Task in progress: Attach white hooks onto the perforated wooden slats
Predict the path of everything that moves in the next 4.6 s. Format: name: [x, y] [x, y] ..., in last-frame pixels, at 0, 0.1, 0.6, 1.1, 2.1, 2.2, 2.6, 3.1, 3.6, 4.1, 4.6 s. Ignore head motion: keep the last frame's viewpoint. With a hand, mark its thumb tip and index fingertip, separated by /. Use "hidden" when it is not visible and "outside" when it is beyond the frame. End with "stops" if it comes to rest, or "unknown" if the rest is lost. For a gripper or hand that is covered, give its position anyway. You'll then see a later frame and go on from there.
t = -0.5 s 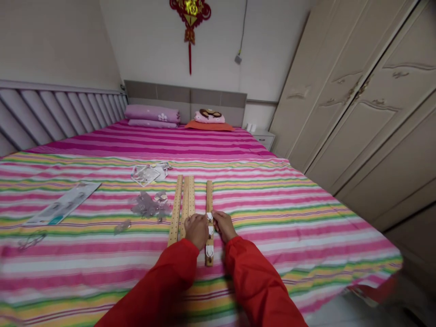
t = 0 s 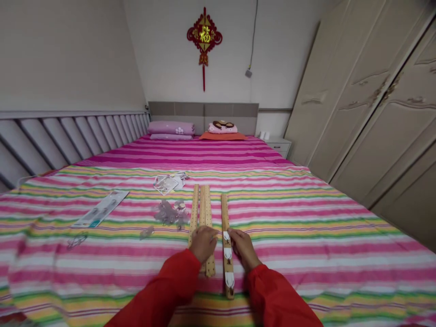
small white hook: [180, 206] [180, 206] hidden hidden [180, 192] [183, 194] [206, 216] [227, 228] [228, 226] [228, 221] [227, 218]
left hand: [213, 236]/[219, 234] [200, 220]/[206, 218] [183, 205]/[185, 206] [182, 210]/[186, 210] [182, 194]/[181, 190] [182, 195]/[181, 190] [202, 214]/[202, 209] [225, 228]/[223, 225] [228, 228]/[226, 227] [230, 221]/[227, 221] [230, 217]/[225, 216]

